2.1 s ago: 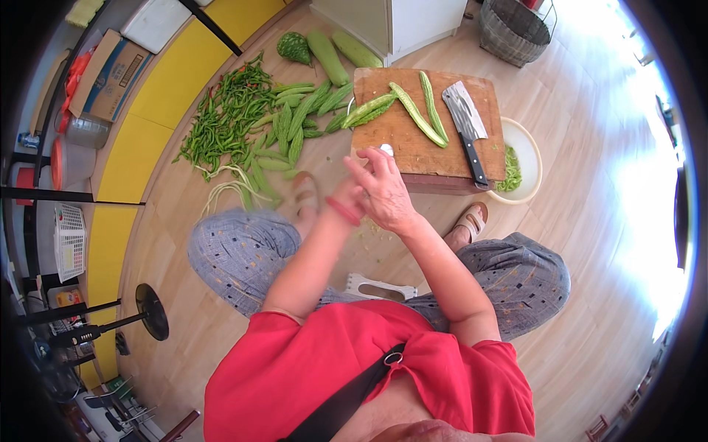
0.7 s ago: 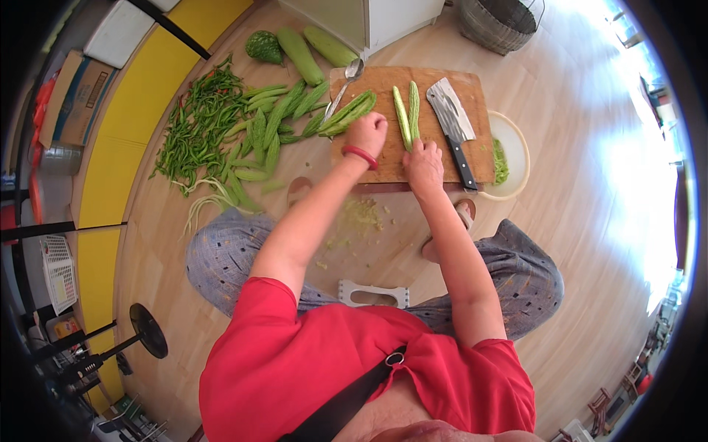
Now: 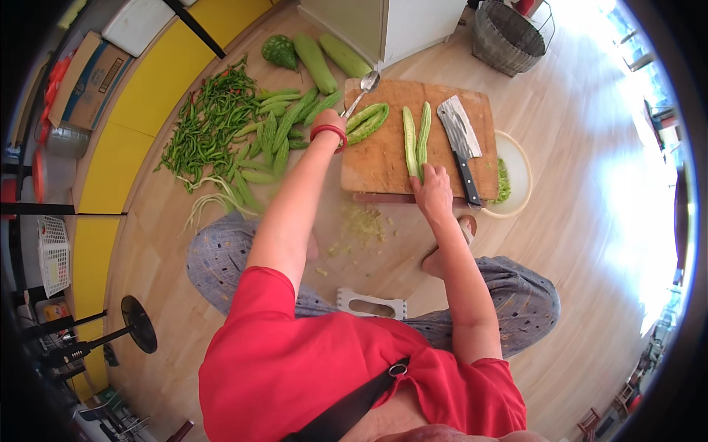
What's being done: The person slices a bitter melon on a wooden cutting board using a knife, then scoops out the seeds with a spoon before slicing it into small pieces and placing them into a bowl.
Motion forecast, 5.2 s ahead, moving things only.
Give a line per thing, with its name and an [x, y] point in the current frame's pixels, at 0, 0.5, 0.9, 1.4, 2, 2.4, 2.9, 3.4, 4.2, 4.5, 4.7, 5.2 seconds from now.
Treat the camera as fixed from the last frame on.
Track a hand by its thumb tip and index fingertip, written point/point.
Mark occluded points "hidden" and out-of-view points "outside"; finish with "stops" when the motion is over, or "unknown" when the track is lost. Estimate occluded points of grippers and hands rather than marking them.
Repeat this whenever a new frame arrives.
metal spoon: [361, 95] [420, 131] [428, 198] [448, 186] [397, 203] [404, 224] [396, 204] [408, 167] [398, 167] [389, 180] [371, 214] [405, 173]
long bitter melon half: [409, 141] [410, 154] [411, 143] [399, 150] [359, 219] [380, 199] [364, 199] [392, 152] [388, 157] stops
left hand: [342, 119]/[334, 123] [376, 128]/[375, 129] [425, 184]/[407, 171] [385, 161]/[385, 150] [344, 205]/[354, 203] [340, 168]/[378, 171] [358, 184]/[375, 183] [392, 145]/[389, 148] stops
right hand: [415, 180]/[425, 171] [434, 162]/[434, 148] [429, 203]/[431, 197] [445, 188]/[448, 186] [398, 218]/[402, 210] [388, 200]/[393, 201] [396, 207]/[400, 206] [406, 169]/[411, 173] [404, 175]/[408, 177] [396, 189]/[398, 190] [383, 214]/[384, 212] [414, 179]/[416, 183]

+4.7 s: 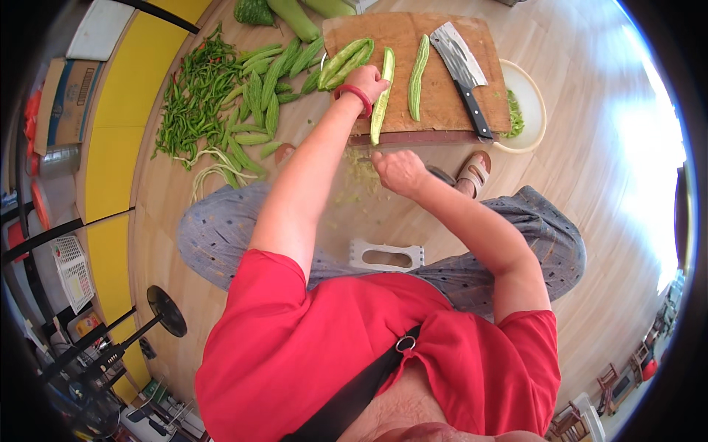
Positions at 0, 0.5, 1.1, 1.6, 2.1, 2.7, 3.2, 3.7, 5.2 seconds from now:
metal spoon: [374, 159] [406, 111] [397, 104] [393, 127] [395, 104] [373, 187] [388, 128] [385, 122] [413, 96]
left hand: [389, 84]/[378, 84] [392, 86]/[381, 86] [392, 82]/[383, 82] [389, 80]/[381, 80] [393, 82]/[382, 84] [394, 85]/[382, 86] [394, 73]/[384, 75] [391, 90]/[379, 84] [380, 107]/[380, 99]
right hand: [388, 158]/[389, 156] [417, 117]/[420, 121] [406, 113]/[412, 114] [405, 133]/[410, 135] [404, 114]/[408, 115] [386, 190]/[386, 187] [400, 136]/[403, 138] [397, 133]/[400, 132] [423, 106]/[425, 108]

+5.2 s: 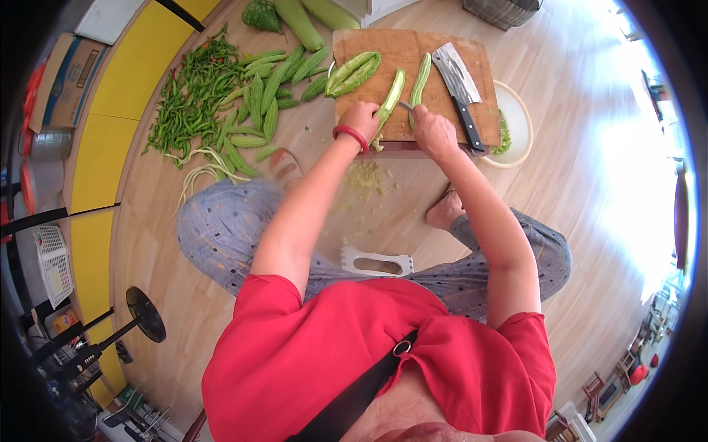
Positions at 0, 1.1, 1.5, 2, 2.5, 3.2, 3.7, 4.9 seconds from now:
metal spoon: [410, 108] [403, 109] [409, 100] [401, 106] [395, 118] [391, 127] [387, 141] [436, 163]
long bitter melon half: [387, 107] [392, 105] [390, 102] [389, 103] [395, 103] [395, 106] [367, 82] [388, 76]
left hand: [377, 118]/[377, 111] [378, 119]/[379, 120] [378, 120]/[378, 117] [381, 120]/[379, 120] [378, 118]/[377, 119] [374, 120]/[378, 112] [352, 81]/[352, 68] [399, 114]/[402, 109]
right hand: [419, 118]/[421, 120] [410, 121]/[414, 119] [415, 113]/[419, 114] [408, 116]/[411, 116] [402, 130]/[405, 129] [399, 134]/[402, 136] [397, 150]/[400, 153] [444, 173]/[447, 175]

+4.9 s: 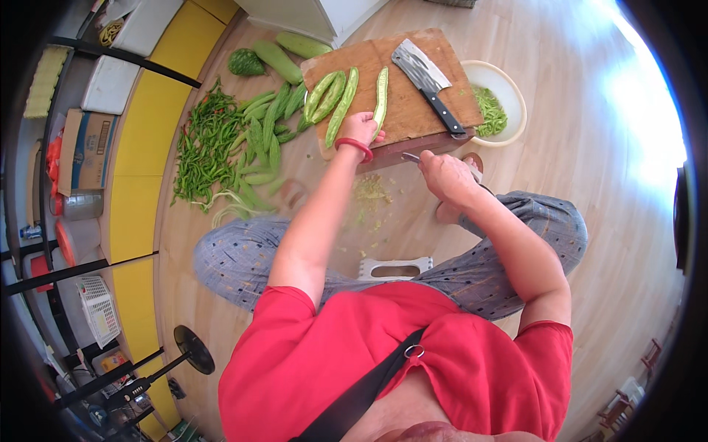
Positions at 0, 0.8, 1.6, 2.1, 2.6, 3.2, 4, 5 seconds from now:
metal spoon: [416, 159] [397, 133] [392, 122] [384, 116] [384, 133] [392, 118] [383, 135] [384, 122]
long bitter melon half: [381, 103] [370, 149] [377, 127] [379, 129] [377, 128] [379, 115] stops
left hand: [377, 122]/[380, 116] [356, 148]/[363, 143] [376, 108]/[369, 109] stops
right hand: [426, 166]/[431, 168] [396, 142]/[400, 130] [396, 128]/[402, 131] [394, 124]/[399, 124] [395, 142]/[399, 142] [402, 121]/[407, 123] [393, 141]/[398, 143] [393, 128]/[398, 128]

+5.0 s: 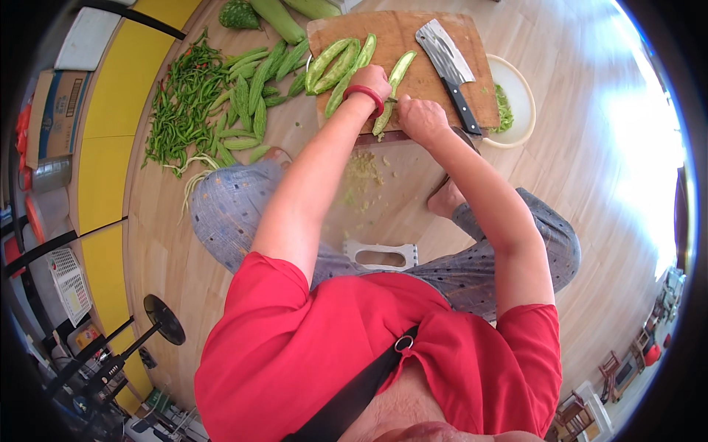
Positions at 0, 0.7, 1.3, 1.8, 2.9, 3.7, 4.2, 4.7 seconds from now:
metal spoon: [396, 101] [394, 123] [396, 107] [393, 116] [396, 138] [406, 52] [382, 27] [377, 28]
long bitter melon half: [351, 73] [351, 73] [351, 73] [351, 73] [351, 73] [351, 73] [351, 73] [322, 88]
long bitter melon half: [391, 94] [391, 89] [392, 85] [393, 82] [390, 82] [360, 102] [360, 102] [365, 94]
left hand: [386, 87]/[383, 84] [387, 82]/[382, 79] [393, 92]/[381, 91] [393, 91]/[380, 89] [388, 89]/[378, 85] [332, 106]/[330, 98] [344, 115]/[343, 103] [346, 116]/[344, 110]
right hand: [406, 110]/[410, 111] [404, 130]/[407, 134] [403, 117]/[408, 119] [401, 126]/[404, 127] [406, 148]/[408, 150] [413, 36]/[415, 38] [367, 45]/[363, 41] [365, 101]/[386, 94]

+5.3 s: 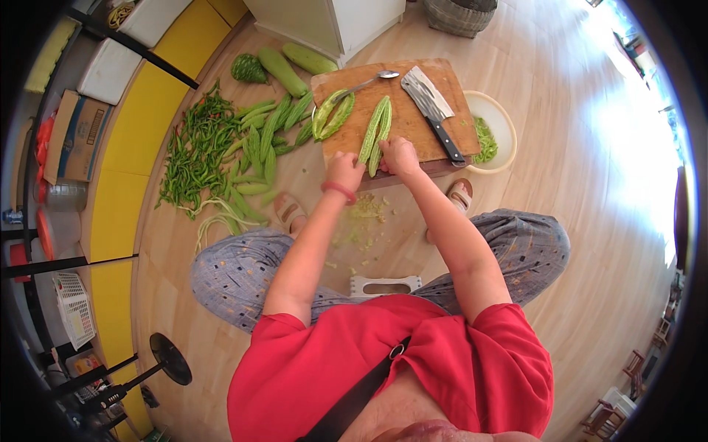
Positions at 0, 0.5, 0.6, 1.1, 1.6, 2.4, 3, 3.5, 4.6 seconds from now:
long bitter melon half: [371, 133] [373, 130] [370, 128] [387, 142] [383, 137] [400, 141] [405, 146] [406, 154] [404, 155]
long bitter melon half: [381, 136] [381, 136] [381, 136] [381, 136] [374, 152] [396, 146] [402, 154] [403, 164] [402, 164]
black-handled cleaver: [430, 109] [430, 109] [430, 109] [430, 109] [430, 109] [432, 109] [415, 132] [413, 132] [408, 136]
left hand: [363, 164]/[356, 159] [370, 160]/[363, 151] [364, 157]/[361, 148] [343, 143]/[354, 133] [371, 138]/[364, 128] [404, 152]/[396, 139] [410, 143]/[403, 125] [409, 143]/[402, 123] [403, 143]/[400, 128]
right hand: [382, 144]/[387, 154] [417, 131]/[422, 134] [414, 130]/[419, 131] [420, 125]/[407, 125] [382, 151]/[386, 146] [433, 138]/[441, 118] [426, 155]/[435, 154] [424, 156]/[435, 163] [418, 160]/[431, 169]

